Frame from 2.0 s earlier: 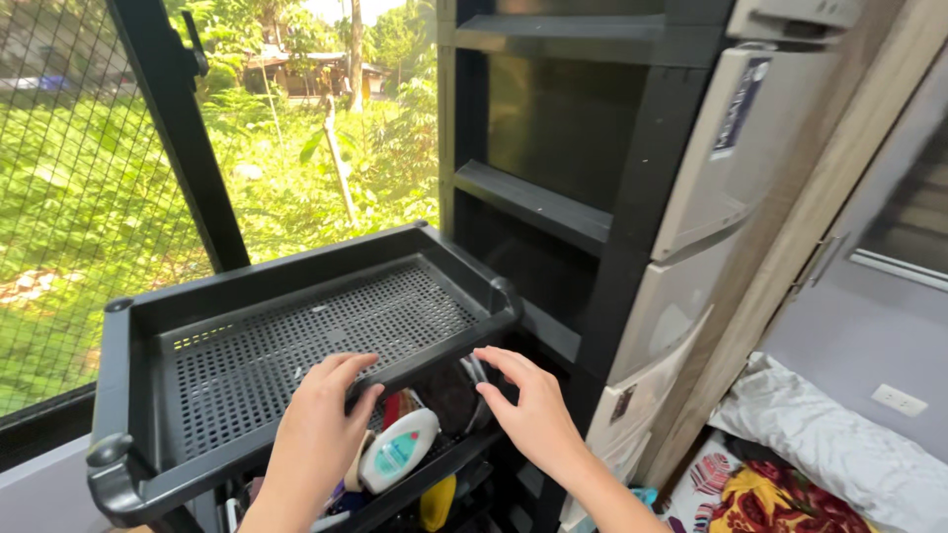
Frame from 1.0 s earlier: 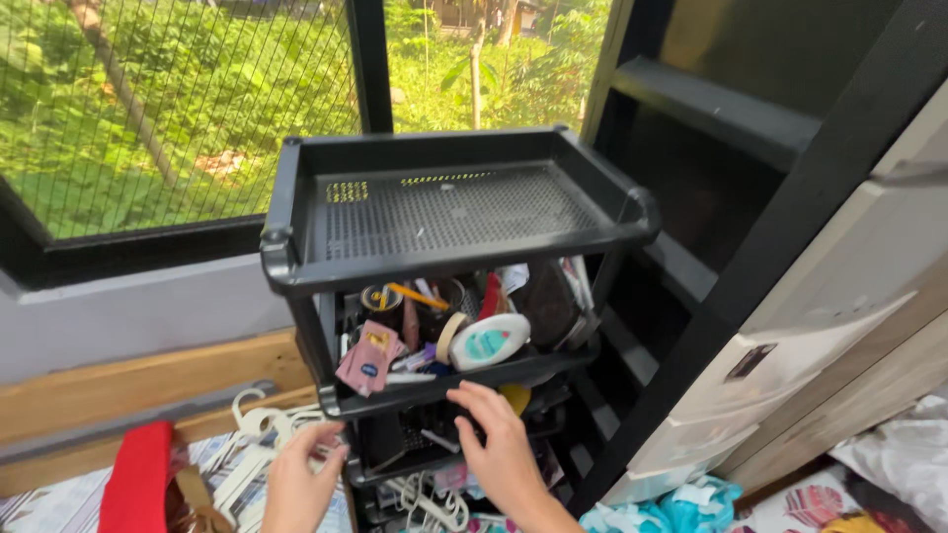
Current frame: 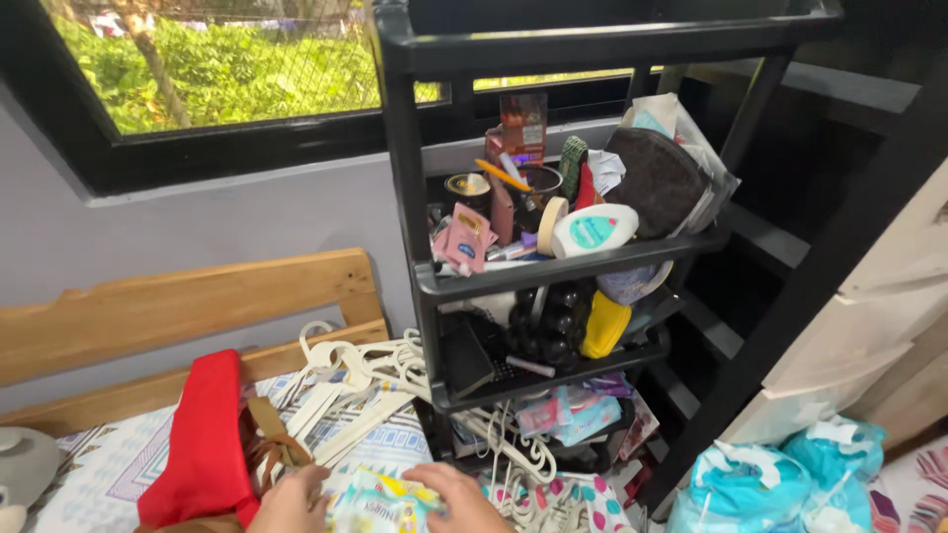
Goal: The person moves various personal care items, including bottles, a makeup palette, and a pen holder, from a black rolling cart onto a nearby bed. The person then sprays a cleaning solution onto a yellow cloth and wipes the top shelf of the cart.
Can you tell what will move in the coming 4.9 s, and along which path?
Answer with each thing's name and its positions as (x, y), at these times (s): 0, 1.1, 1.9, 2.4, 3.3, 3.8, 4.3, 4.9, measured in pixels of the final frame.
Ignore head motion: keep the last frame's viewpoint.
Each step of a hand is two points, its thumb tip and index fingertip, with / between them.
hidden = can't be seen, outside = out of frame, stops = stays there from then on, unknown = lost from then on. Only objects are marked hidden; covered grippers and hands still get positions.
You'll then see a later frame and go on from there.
clear spray bottle: hidden (560, 445) outside outside (728, 259) (598, 120) (574, 46) outside
yellow cloth: hidden (392, 461) outside hidden outside (778, 224) (696, 259) (749, 79)
pack of wet wipes: (379, 505) hidden outside outside hidden hidden hidden hidden
left hand: (329, 502)/(327, 472) (399, 471)/(369, 427) outside/(931, 232) outside (827, 228)/(717, 158) (644, 113)/(637, 58) (607, 23)/outside outside
right hand: (426, 511)/(405, 473) (533, 420)/(535, 391) outside unknown

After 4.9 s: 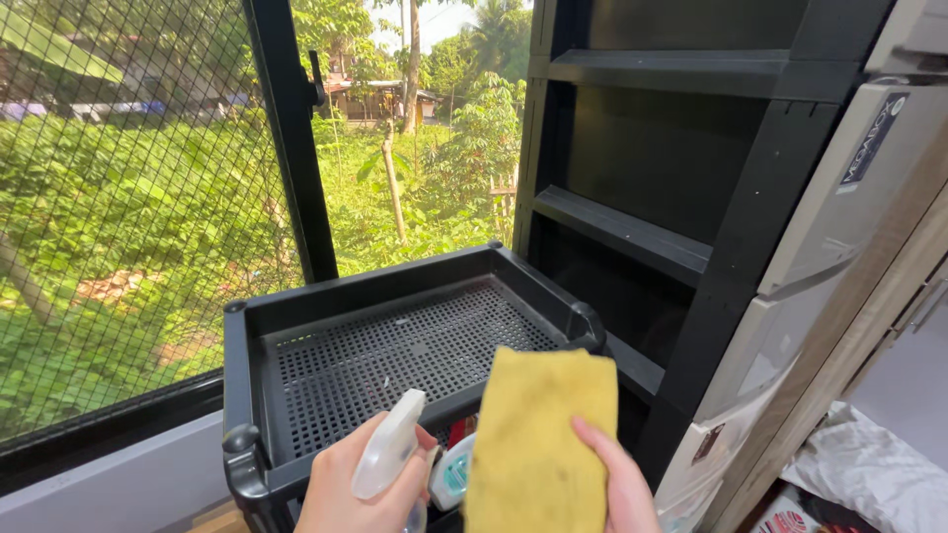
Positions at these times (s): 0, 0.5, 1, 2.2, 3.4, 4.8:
clear spray bottle: (393, 481) (446, 467) (500, 485) (538, 476) (517, 472) (421, 365)
yellow cloth: (541, 444) (502, 422) (546, 420) (596, 426) (583, 410) (509, 252)
left hand: (422, 454)/(425, 440) (473, 457)/(466, 425) (527, 486)/(524, 450) (585, 463)/(566, 444) (565, 428)/(548, 414) (448, 354)/(446, 342)
right hand: (578, 426)/(550, 415) (549, 387)/(506, 380) (605, 397)/(558, 378) (658, 406)/(605, 386) (637, 383)/(583, 364) (459, 247)/(470, 225)

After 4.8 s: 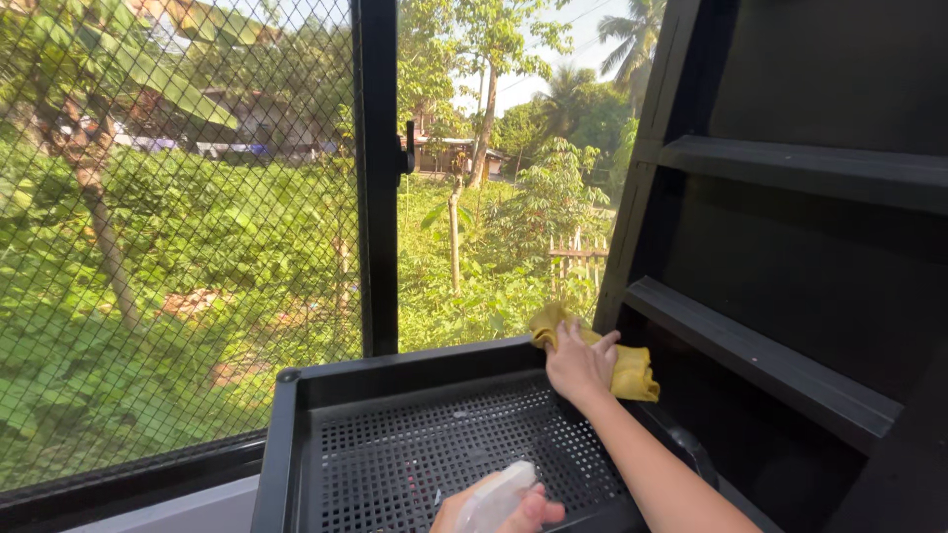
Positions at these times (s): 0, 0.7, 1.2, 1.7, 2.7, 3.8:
clear spray bottle: (493, 506) (369, 491) (321, 492) (322, 481) (324, 462) (327, 439)
yellow cloth: (604, 360) (543, 401) (545, 410) (456, 415) (504, 435) (526, 344)
left hand: (532, 502)/(525, 474) (412, 393)/(415, 345) (367, 348)/(339, 369) (375, 413)/(302, 384) (386, 465)/(321, 450) (375, 469)/(310, 447)
right hand: (545, 346)/(560, 320) (483, 416)/(482, 390) (514, 402)/(514, 387) (435, 454)/(385, 422) (479, 427)/(474, 404) (511, 341)/(506, 324)

